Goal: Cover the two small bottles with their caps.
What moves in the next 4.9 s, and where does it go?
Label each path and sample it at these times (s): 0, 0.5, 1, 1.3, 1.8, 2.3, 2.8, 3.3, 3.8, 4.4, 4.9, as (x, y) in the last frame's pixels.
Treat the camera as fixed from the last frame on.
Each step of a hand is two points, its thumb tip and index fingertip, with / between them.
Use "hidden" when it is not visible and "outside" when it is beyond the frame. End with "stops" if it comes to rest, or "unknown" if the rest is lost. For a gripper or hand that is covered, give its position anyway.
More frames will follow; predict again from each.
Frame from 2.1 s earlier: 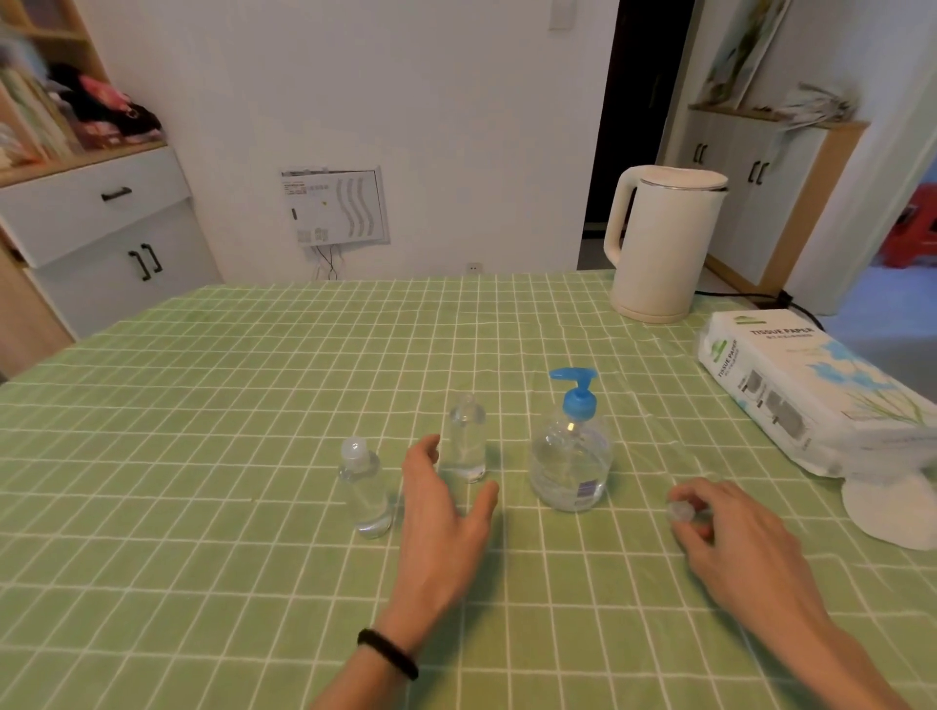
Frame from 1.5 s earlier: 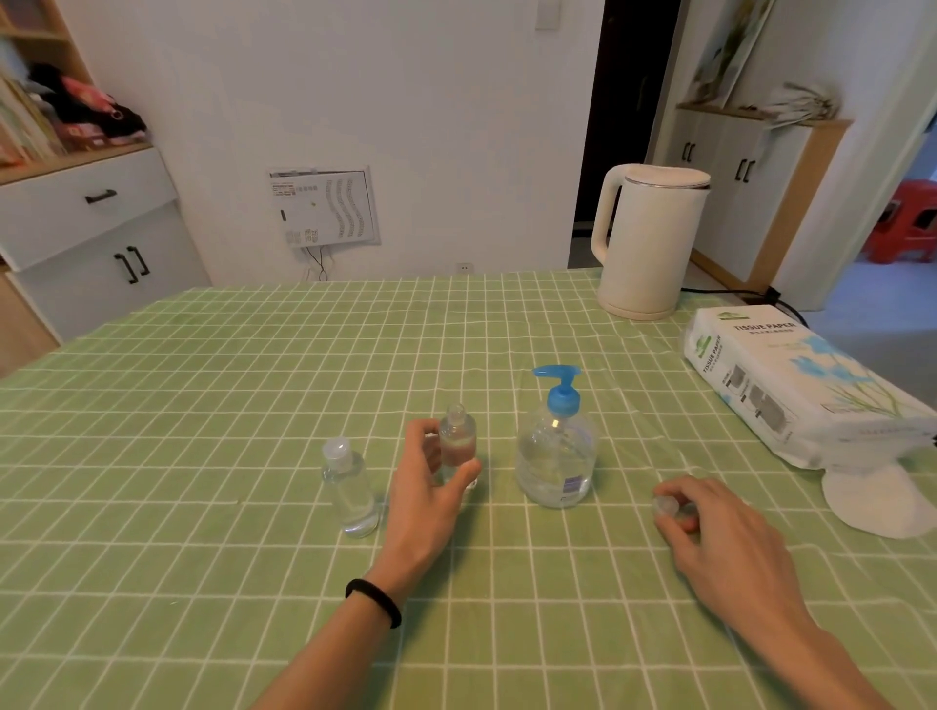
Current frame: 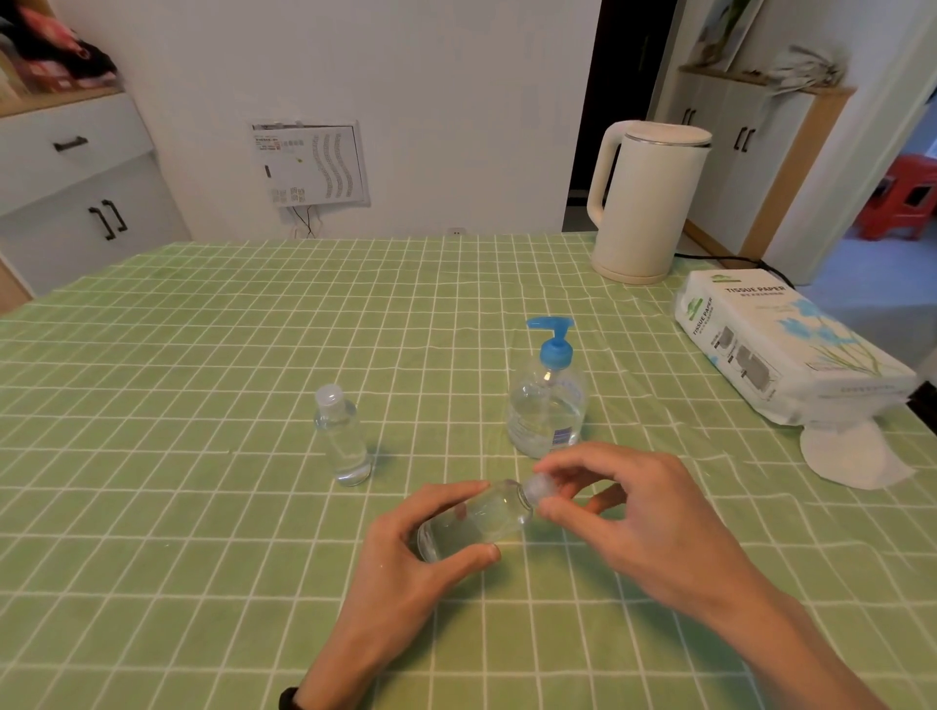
small clear bottle: (473, 523) (473, 522) (475, 522) (472, 523) (475, 524) (475, 525) (475, 524) (465, 520) (304, 493) (306, 444) (314, 446)
small translucent bottle cap: (539, 489) (533, 489) (534, 492) (534, 493) (537, 495) (537, 497) (535, 496) (521, 492) (288, 460) (294, 414) (301, 413)
left hand: (496, 551)/(485, 484) (493, 547)/(480, 483) (492, 551)/(481, 486) (497, 553)/(484, 486) (499, 556)/(487, 489) (500, 556)/(489, 490) (496, 555)/(485, 490) (485, 553)/(476, 497) (335, 532)/(307, 480) (352, 480)/(336, 409) (366, 469)/(357, 438)
right hand: (535, 498)/(530, 482) (538, 492)/(523, 457) (535, 493)/(527, 466) (532, 498)/(526, 474) (534, 490)/(529, 483) (534, 503)/(528, 482) (524, 504)/(529, 504) (510, 510)/(509, 487) (554, 460)/(612, 400) (513, 446)/(563, 369) (508, 449)/(549, 386)

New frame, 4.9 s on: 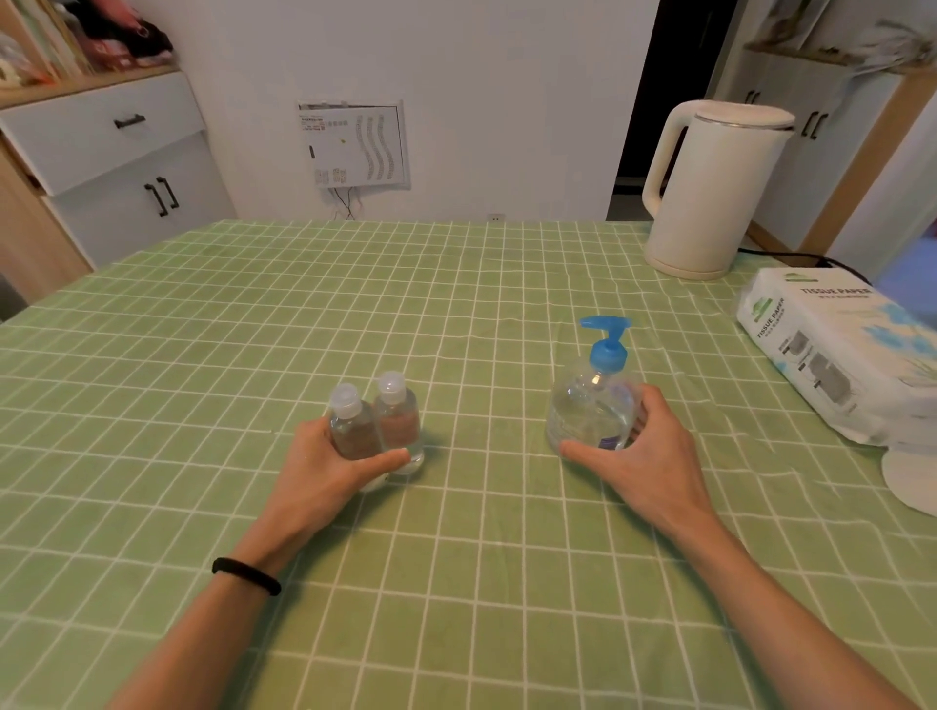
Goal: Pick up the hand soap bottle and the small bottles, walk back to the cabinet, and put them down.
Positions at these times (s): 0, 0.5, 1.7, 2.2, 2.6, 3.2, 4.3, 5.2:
small clear bottle: (356, 433) (225, 661) outside hidden hidden hidden hidden outside
small translucent bottle cap: (344, 398) (169, 584) hidden hidden hidden hidden hidden outside
small clear capped bottle: (398, 423) (266, 678) outside hidden hidden hidden hidden hidden
hand soap bottle with blue pump: (594, 400) (504, 544) outside outside hidden hidden hidden outside
left hand: (407, 460)/(398, 427) (314, 647)/(292, 560) outside outside unknown
right hand: (554, 450)/(601, 385) (512, 568)/(506, 452) outside outside unknown

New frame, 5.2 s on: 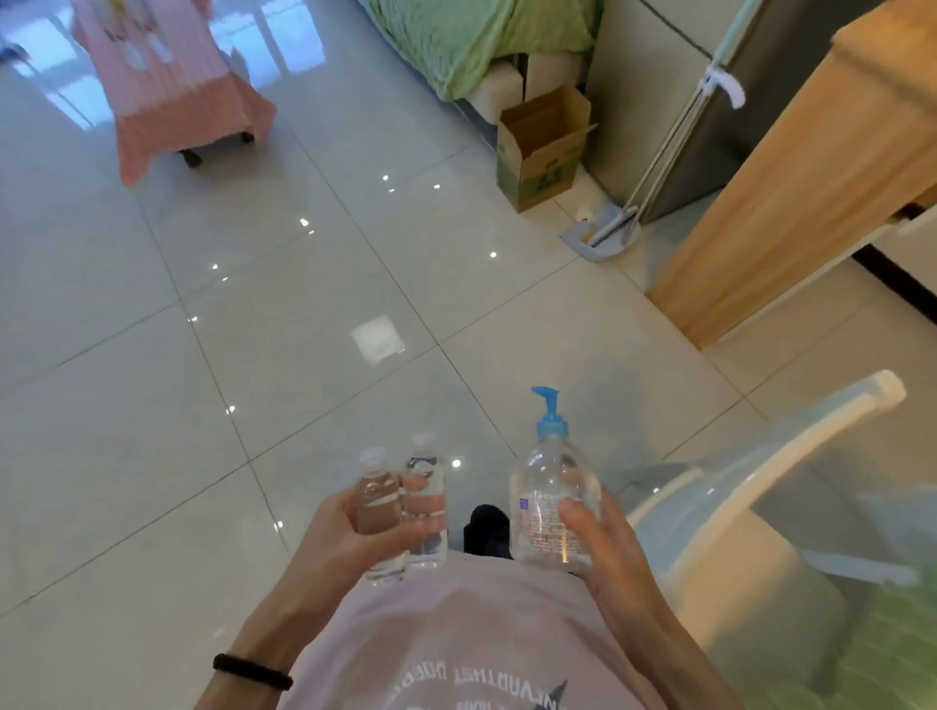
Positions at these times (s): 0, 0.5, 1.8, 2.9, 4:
small clear bottle: (379, 520) (424, 310) (768, 114) outside (935, 21)
small translucent bottle cap: (373, 461) (434, 270) (785, 90) outside (936, 13)
small clear capped bottle: (425, 502) (461, 306) (799, 127) outside outside
hand soap bottle with blue pump: (555, 496) (566, 344) (883, 186) outside outside
left hand: (433, 534)/(426, 488) (463, 320)/(466, 311) (808, 135)/(791, 139) outside outside
right hand: (560, 506)/(554, 465) (570, 342)/(578, 328) (899, 169)/(888, 194) outside outside

